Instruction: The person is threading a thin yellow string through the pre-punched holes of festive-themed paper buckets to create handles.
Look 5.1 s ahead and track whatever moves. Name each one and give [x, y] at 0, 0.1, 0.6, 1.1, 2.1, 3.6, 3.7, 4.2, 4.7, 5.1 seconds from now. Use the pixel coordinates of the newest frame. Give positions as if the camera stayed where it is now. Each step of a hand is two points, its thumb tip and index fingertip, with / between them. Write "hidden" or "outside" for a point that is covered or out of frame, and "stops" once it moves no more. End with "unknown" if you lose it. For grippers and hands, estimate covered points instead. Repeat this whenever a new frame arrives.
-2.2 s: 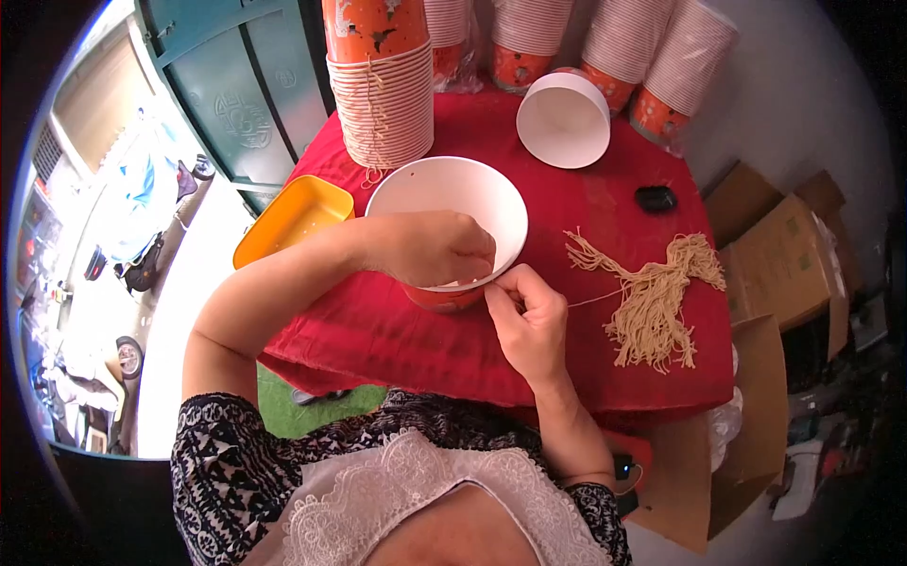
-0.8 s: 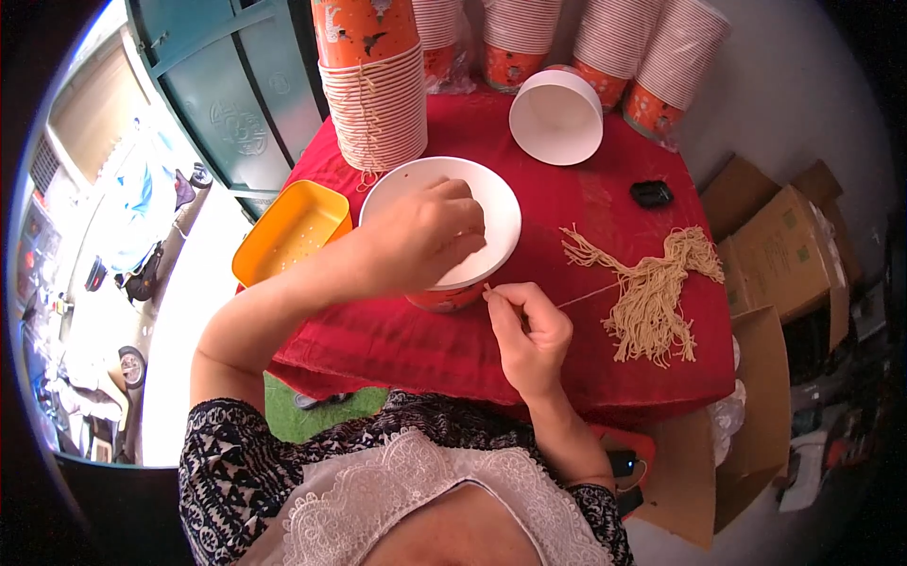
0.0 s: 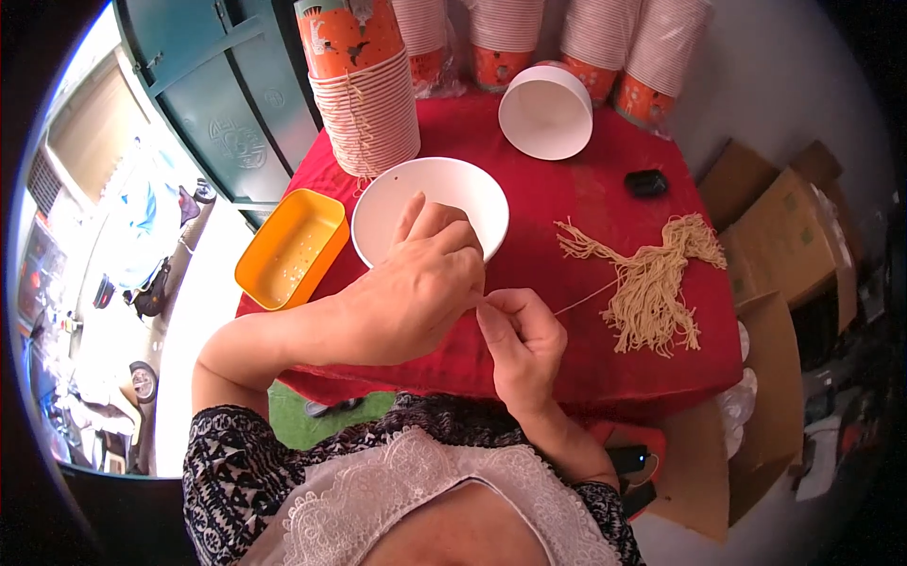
orange patterned paper bucket: [431, 224] [432, 223] [431, 224] [431, 224] [428, 226] [443, 187] [445, 187] [446, 185] stops
thin yellow string: [567, 308] [565, 309] [571, 303] [569, 301] [576, 299] [553, 304] [556, 301] [591, 281] [578, 262] [572, 257]
left hand: [471, 297]/[466, 291] [468, 290]/[464, 282] [455, 257]/[465, 253] [459, 265]/[473, 256] [475, 284]/[466, 279] [487, 222]/[483, 237] [487, 225]/[482, 239] [493, 236]/[490, 235] stops
right hand: [479, 308]/[483, 305] [482, 306]/[486, 309] [486, 288]/[488, 302] [481, 287]/[485, 296] [491, 261]/[481, 293] [498, 232]/[505, 239] [502, 236]/[506, 242] [495, 225]/[499, 234] [513, 228]/[505, 217] [504, 234]/[498, 221]

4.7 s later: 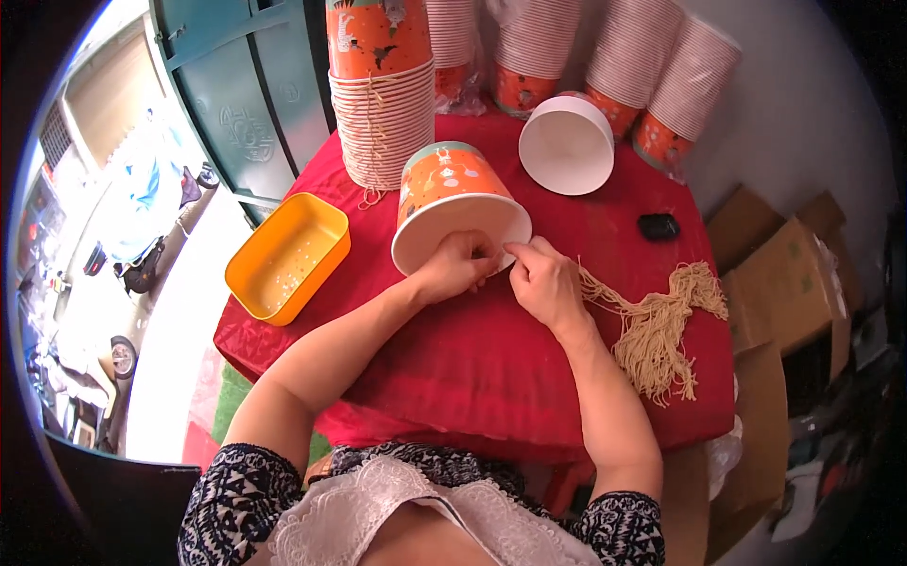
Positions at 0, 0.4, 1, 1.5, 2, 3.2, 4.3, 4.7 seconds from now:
thin yellow string: [584, 303] [578, 297] [492, 281] [497, 388] stops
right hand: [521, 261]/[514, 248] [510, 266]/[506, 251] [494, 289]/[498, 284] [499, 285]/[520, 315] [512, 256]/[517, 270] [515, 265]/[505, 249] [515, 279]/[519, 280] [512, 274]/[516, 274]

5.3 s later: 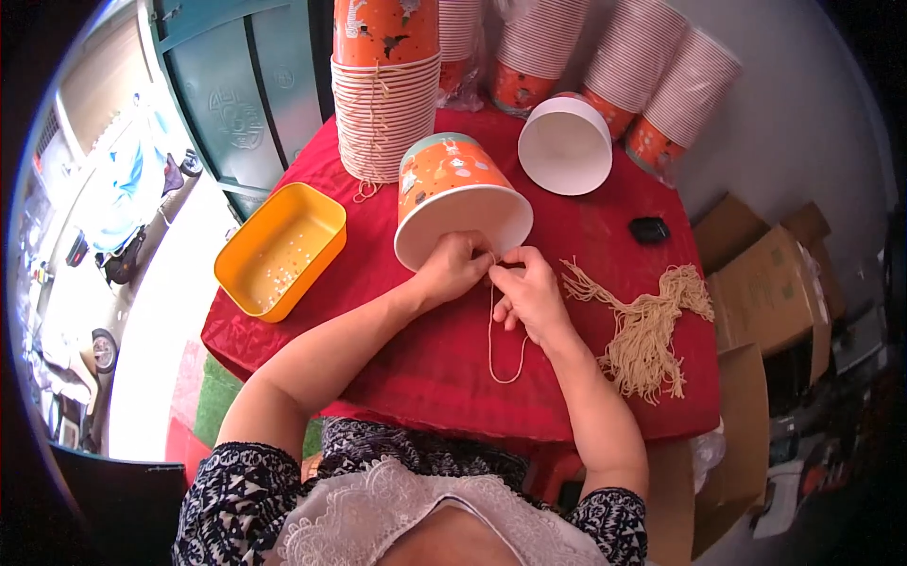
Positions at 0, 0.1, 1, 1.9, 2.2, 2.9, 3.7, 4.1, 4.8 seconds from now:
thin yellow string: [499, 381] [499, 380] [508, 353] stops
right hand: [496, 267]/[503, 260] [494, 272]/[502, 262] [510, 267]/[505, 260] [505, 268]/[501, 260] [532, 252]/[540, 252] [496, 264]/[502, 256] [499, 254]/[502, 252] [499, 257]/[504, 253] [499, 257]/[497, 256]

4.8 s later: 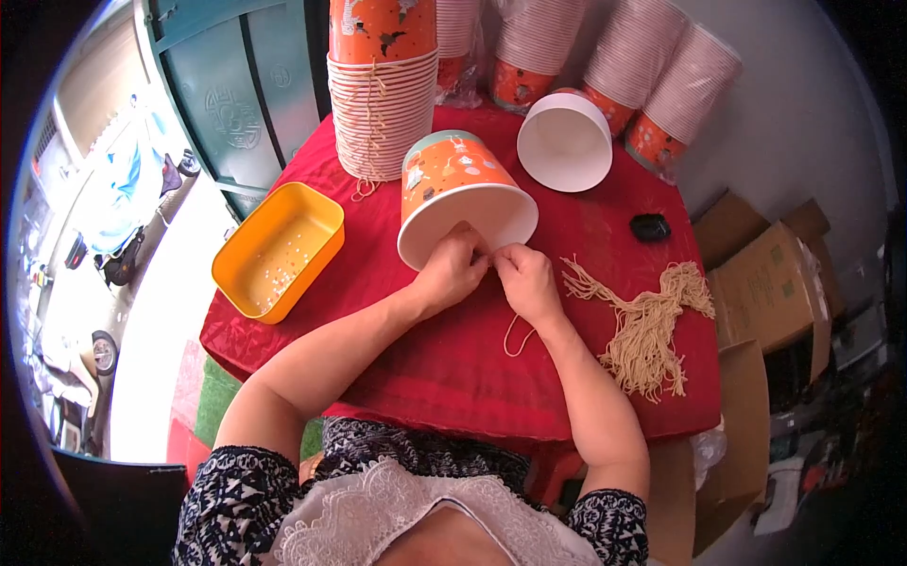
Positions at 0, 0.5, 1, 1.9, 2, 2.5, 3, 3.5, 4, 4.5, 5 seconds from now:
orange patterned paper bucket: [465, 197] [457, 197] [458, 197] [462, 194] [463, 194] [472, 225] [475, 242] [449, 227] [449, 249] stops
thin yellow string: [506, 351] [505, 352] [504, 352] [504, 350] [504, 350] [508, 348] [506, 330] [538, 297] [537, 329] [511, 324] [483, 319]
left hand: [482, 259]/[483, 255] [483, 268]/[481, 263] [482, 255]/[481, 255] [478, 247]/[472, 245] [480, 250]/[475, 249] [472, 328]/[489, 308] [419, 309]/[424, 290] [417, 260]/[405, 248] [389, 281]/[392, 246] [471, 361]/[462, 390] [469, 387]/[444, 397]
right hand: [499, 255]/[497, 254] [500, 254]/[497, 256] [505, 259]/[502, 259] [512, 263]/[513, 266] [510, 254]/[511, 260] [547, 210]/[544, 202] [545, 231]/[544, 210] [584, 364]/[565, 363] [626, 417]/[579, 393] [584, 408]/[538, 386] [482, 397]/[480, 369]

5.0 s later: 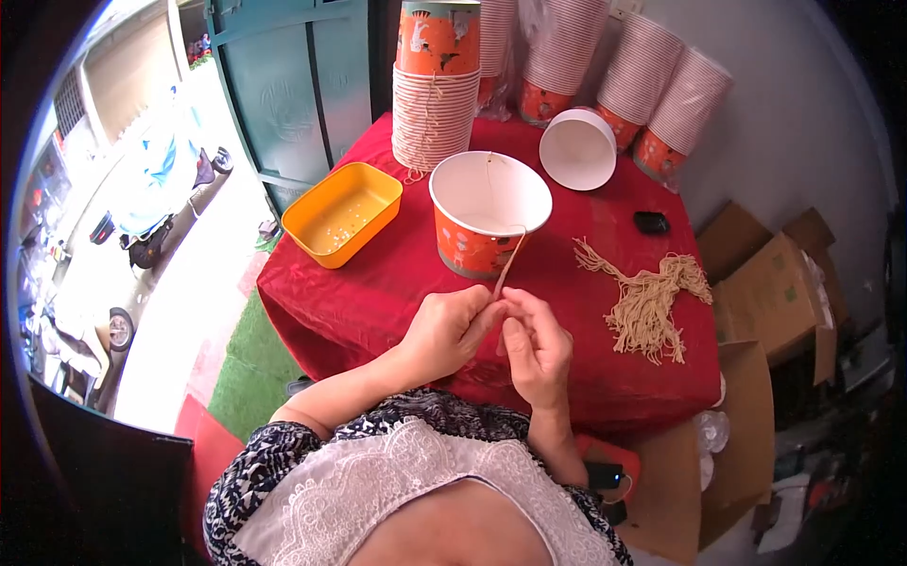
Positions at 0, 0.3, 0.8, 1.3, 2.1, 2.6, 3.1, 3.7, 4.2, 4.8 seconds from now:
thin yellow string: [513, 255] [512, 261] [512, 252] [547, 236] [525, 265] [502, 271] [499, 256] [501, 255] [507, 251] [524, 240]
left hand: [500, 309]/[480, 318] [500, 299]/[481, 307] [471, 275]/[467, 266] [457, 245]/[464, 229] [469, 225]/[465, 221] [488, 226]/[484, 223] [495, 248]/[508, 252] [496, 245]/[489, 245] [501, 241]/[501, 242] [506, 244]/[509, 250]
right hand: [510, 320]/[509, 297] [501, 314]/[505, 310] [546, 277]/[547, 277] [566, 268]/[573, 264] [511, 283]/[521, 288] [506, 284]/[515, 284] [504, 274]/[511, 273] [511, 275]/[521, 273] [538, 244]/[542, 232] [532, 238]/[527, 227]

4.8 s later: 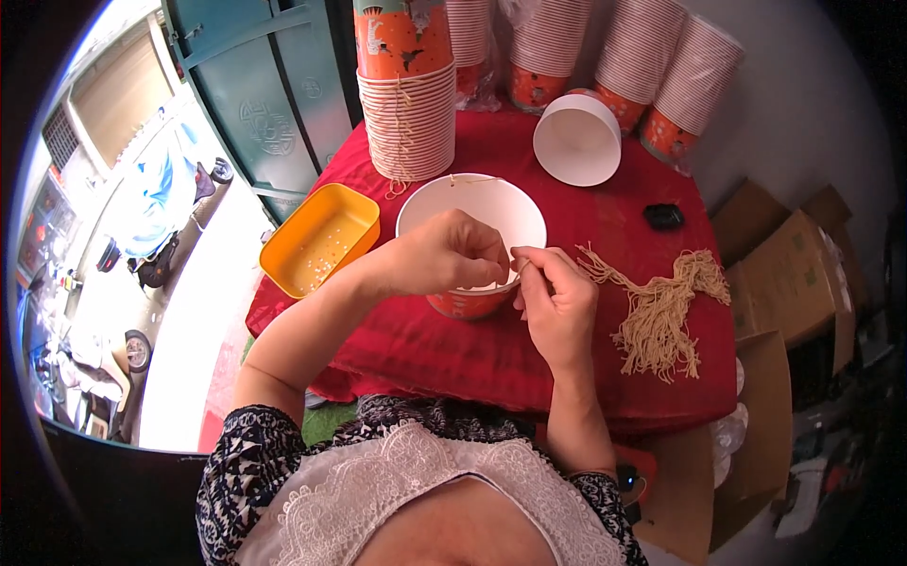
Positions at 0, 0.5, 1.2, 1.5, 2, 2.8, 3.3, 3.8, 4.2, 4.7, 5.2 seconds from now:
thin yellow string: [513, 269] [530, 268] [519, 274] [516, 269] [510, 264] [512, 266] [512, 270] [497, 281] [500, 283] [500, 272] [503, 274]
left hand: [491, 277]/[496, 281] [499, 279]/[500, 283] [500, 285]/[501, 285] [501, 279]/[499, 274] [504, 274]/[498, 275] [506, 277]/[509, 259] [501, 279]/[499, 269] [488, 259]/[485, 253] [502, 271]/[503, 263] [481, 287]/[480, 278] [486, 298]/[488, 286]
right hand: [522, 265]/[516, 253] [541, 255]/[537, 241] [541, 244]/[534, 227] [524, 278]/[525, 265] [513, 281]/[522, 279] [517, 277]/[518, 263] [516, 275]/[519, 268] [518, 310]/[518, 312] [507, 294]/[512, 289] [514, 281]/[519, 276] [509, 288]/[513, 282]

